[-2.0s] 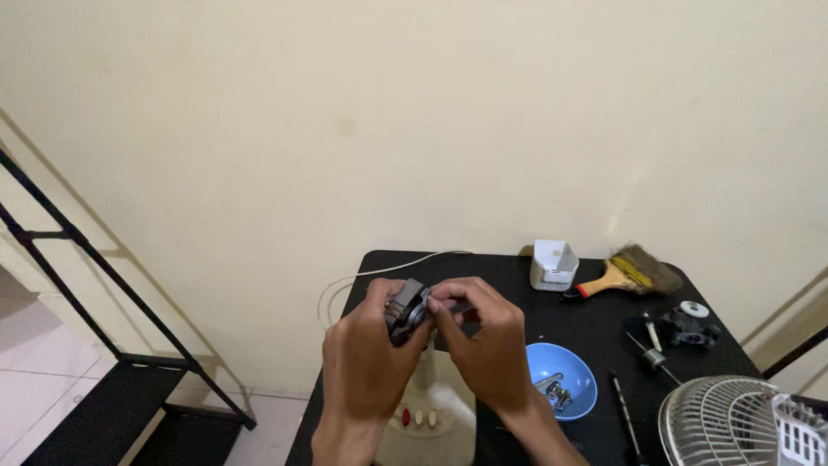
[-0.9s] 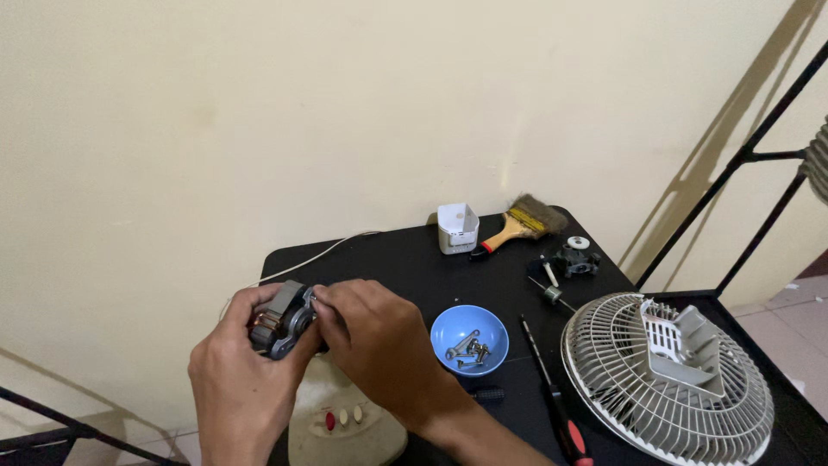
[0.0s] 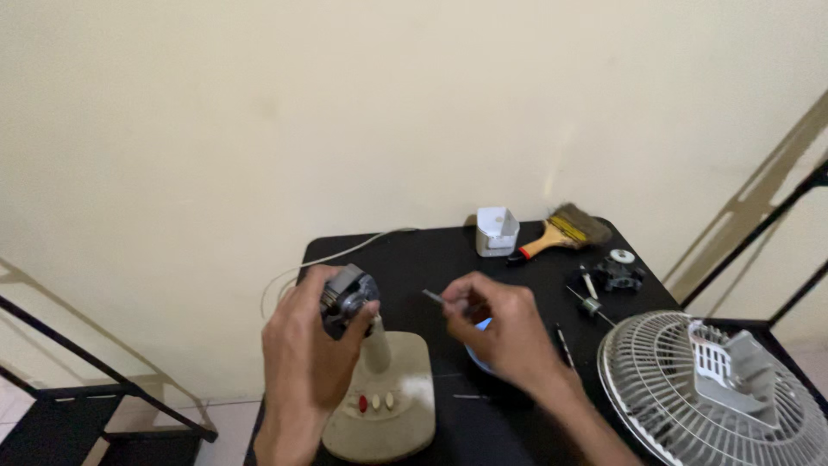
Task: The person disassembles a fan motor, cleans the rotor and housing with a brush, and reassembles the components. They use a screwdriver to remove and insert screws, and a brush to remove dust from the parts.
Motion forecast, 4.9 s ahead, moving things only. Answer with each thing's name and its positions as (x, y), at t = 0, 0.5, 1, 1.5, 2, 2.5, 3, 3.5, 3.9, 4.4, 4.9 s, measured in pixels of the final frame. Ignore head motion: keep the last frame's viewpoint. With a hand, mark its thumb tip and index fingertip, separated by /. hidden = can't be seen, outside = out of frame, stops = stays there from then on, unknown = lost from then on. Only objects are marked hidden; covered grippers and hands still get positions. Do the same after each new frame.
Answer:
dark metal fan motor housing: (348, 300) (340, 305) (330, 293) stops
metal rotor with shaft: (590, 306) (590, 306) (590, 306) (590, 306) (590, 306) (590, 306) (596, 306) (564, 284) (541, 268) (479, 292) (467, 318)
left hand: (376, 305)/(344, 275) (389, 287)/(333, 249) (511, 341)/(505, 324) (509, 363)/(483, 329) (497, 356)/(461, 321) (507, 347)/(472, 312) (508, 355)/(466, 320) (504, 354)/(463, 319) (503, 354)/(464, 319) (471, 343)/(442, 309) (476, 334)/(449, 296)
right hand: (450, 316)/(447, 300) (514, 340)/(509, 331) (506, 347)/(503, 337) (509, 341)/(511, 326) (520, 336)/(524, 315) (617, 288)/(629, 276) (587, 288)/(594, 278) (589, 319)/(595, 300) (534, 280)/(535, 265) (492, 304)/(475, 280) (483, 341)/(467, 302)

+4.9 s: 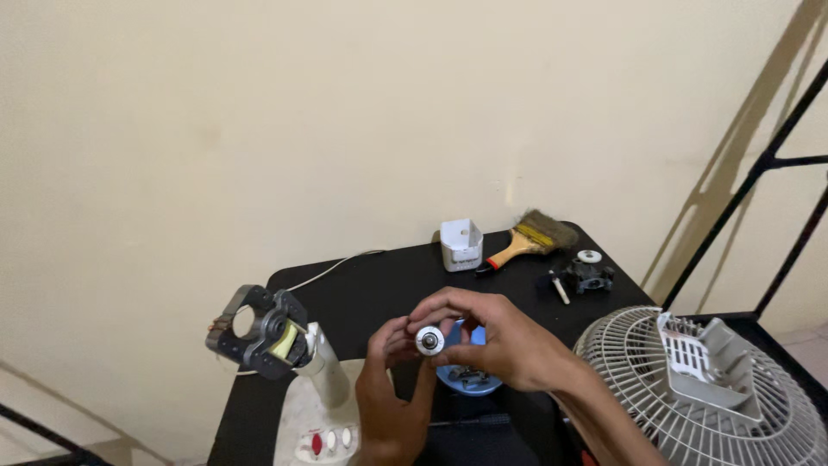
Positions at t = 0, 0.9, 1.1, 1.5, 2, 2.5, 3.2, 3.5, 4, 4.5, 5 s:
metal rotor with shaft: (430, 340) (446, 318) (445, 325) (424, 317) (405, 314) (400, 312) (398, 313) (398, 310) (408, 318) (402, 315) (390, 318)
wide paintbrush with wooden handle: (529, 239) (529, 239) (529, 239) (529, 239) (535, 234) (514, 239) (505, 267) (501, 250) (482, 291) (512, 265) (478, 282)
left hand: (435, 357)/(402, 319) (430, 345)/(430, 354) (424, 348)/(440, 371) (411, 343)/(436, 356) (398, 337)/(423, 341) (395, 337)/(423, 338) (394, 338)/(417, 338) (394, 339)/(409, 337) (400, 340)/(411, 339) (383, 335)/(408, 345) (376, 340)/(401, 352)
right hand: (435, 365)/(417, 323) (462, 324)/(433, 281) (468, 283)/(444, 272) (519, 231)/(513, 237) (501, 260)/(500, 254) (514, 242)/(502, 229) (484, 270)/(486, 266) (484, 261)/(477, 238) (471, 311)/(450, 289) (493, 283)/(474, 263) (458, 297)/(439, 274)

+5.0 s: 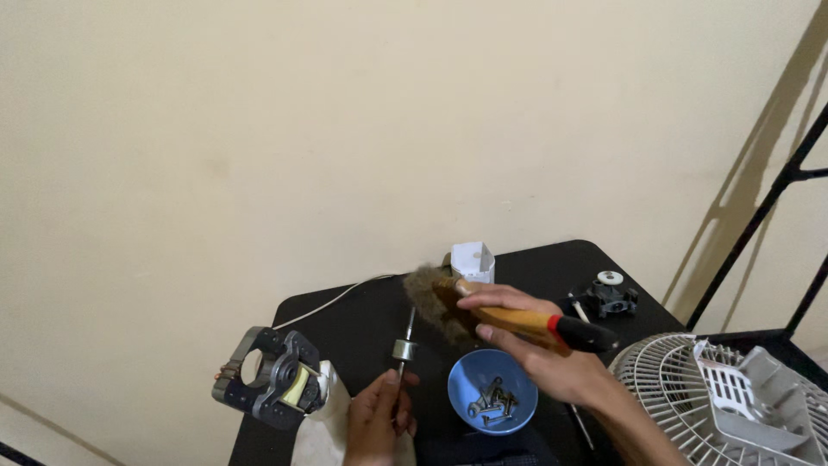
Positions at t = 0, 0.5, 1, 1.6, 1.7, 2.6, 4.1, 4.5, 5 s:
metal rotor with shaft: (405, 349) (396, 359) (403, 360) (397, 361) (393, 356) (395, 352) (416, 370) (412, 377) (409, 367)
wide paintbrush with wooden handle: (499, 316) (499, 336) (486, 344) (479, 349) (477, 349) (492, 356) (504, 344) (498, 350) (509, 353)
left hand: (391, 373)/(417, 385) (415, 380)/(415, 389) (423, 382)/(420, 388) (419, 382)/(422, 378) (418, 382)/(419, 374) (418, 385)/(423, 365) (423, 386)/(438, 386) (408, 369)/(420, 368) (402, 364)/(411, 350)
right hand: (479, 333)/(458, 308) (483, 357)/(454, 339) (471, 372)/(445, 357) (468, 374)/(442, 357) (467, 376)/(441, 359) (491, 384)/(454, 366) (493, 374)/(456, 353) (490, 376)/(455, 355) (495, 377)/(461, 360)

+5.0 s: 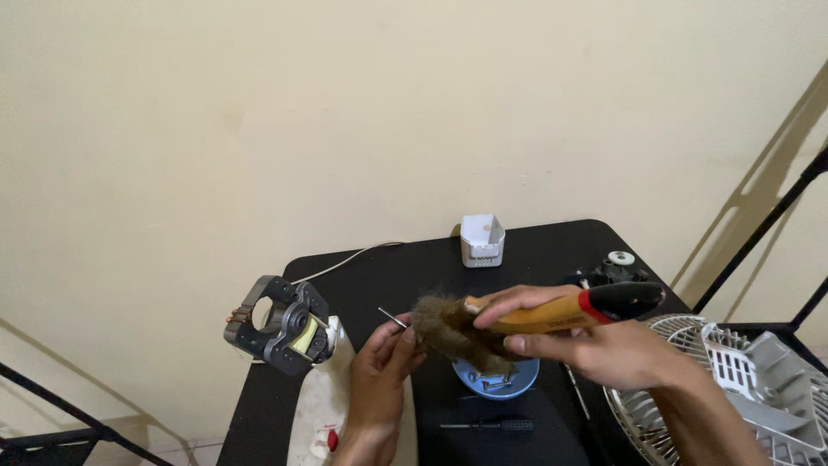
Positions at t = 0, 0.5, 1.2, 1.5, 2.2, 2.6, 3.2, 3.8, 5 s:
wide paintbrush with wooden handle: (524, 318) (535, 324) (540, 309) (528, 311) (542, 298) (585, 249) (514, 263) (536, 262) (532, 264)
left hand: (408, 329)/(417, 317) (395, 332)/(405, 313) (392, 330)/(411, 324) (394, 329)/(416, 327) (390, 334)/(417, 330) (389, 332)/(412, 328) (389, 333)/(407, 323) (392, 340)/(407, 329) (389, 322)/(405, 314)
right hand: (503, 345)/(469, 326) (528, 353)/(500, 337) (530, 338)/(500, 316) (508, 340)/(477, 313) (518, 315)/(501, 291) (578, 248)/(575, 238) (512, 269)/(503, 252) (517, 271)/(506, 257) (425, 321)/(415, 308)

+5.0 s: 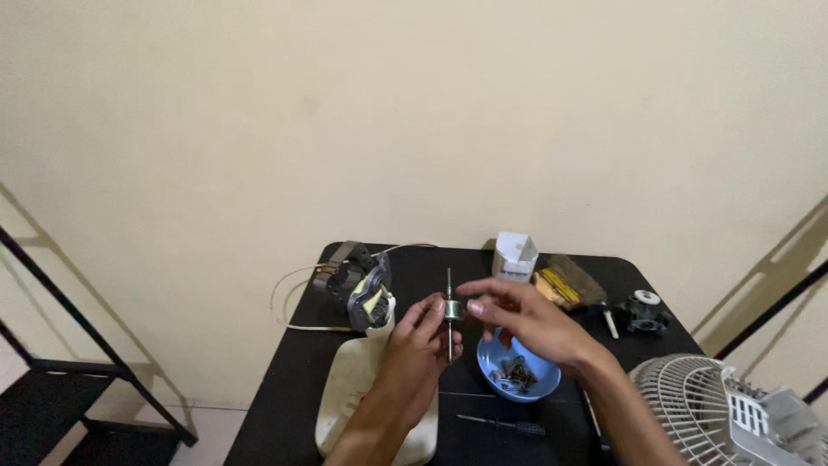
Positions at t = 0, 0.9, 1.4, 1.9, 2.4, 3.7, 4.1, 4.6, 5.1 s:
dark metal fan motor housing: (353, 285) (353, 285) (357, 283) (351, 283) (366, 286) (378, 280) stops
metal rotor with shaft: (450, 309) (523, 260) (508, 248) (462, 223) (423, 201) (389, 232) (385, 231) (383, 240) (381, 244)
left hand: (434, 305)/(448, 301) (494, 323)/(488, 306) (352, 270)/(338, 266) (377, 310)/(334, 270) (344, 299)/(357, 246) (341, 279)/(360, 248) (340, 280)/(360, 247) (345, 283)/(361, 249) (345, 287)/(359, 252)
right hand: (471, 308)/(459, 298) (526, 269)/(511, 259) (514, 259)/(500, 249) (469, 230)/(456, 218) (428, 204)/(418, 207) (390, 227)/(391, 242) (385, 226)/(384, 242) (380, 235)/(380, 252) (379, 234)/(382, 265)

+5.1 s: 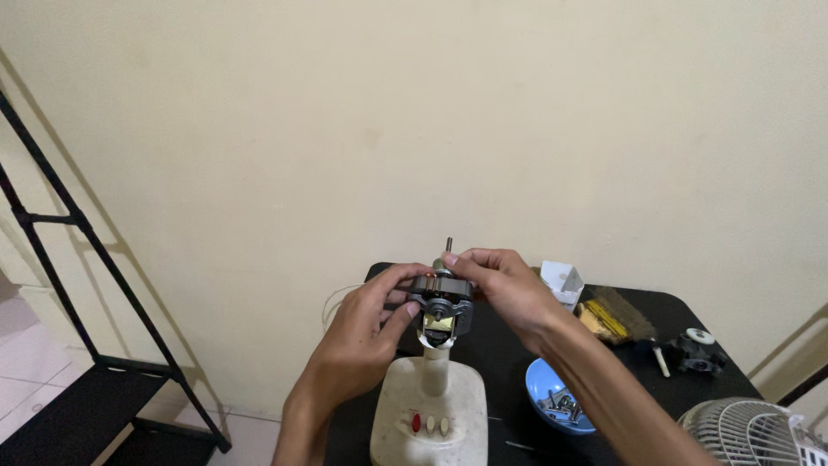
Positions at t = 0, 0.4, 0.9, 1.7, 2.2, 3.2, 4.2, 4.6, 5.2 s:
metal rotor with shaft: (445, 265) (443, 266) (444, 269) (443, 278) (443, 281) (440, 282) (440, 308) (439, 312) (440, 316)
left hand: (416, 304)/(429, 272) (416, 304)/(426, 265) (415, 309)/(431, 259) (416, 293)/(423, 282) (417, 290)/(422, 277) (418, 293)/(429, 268) (428, 321)/(434, 296) (429, 323)/(436, 299) (428, 322)/(441, 300)
right hand: (445, 256)/(444, 285) (448, 260)/(439, 262) (458, 318)/(441, 263) (457, 326)/(434, 269) (452, 306)/(436, 278) (442, 335)/(437, 267) (447, 338)/(440, 293) (447, 338)/(443, 299) (448, 343)/(445, 302)

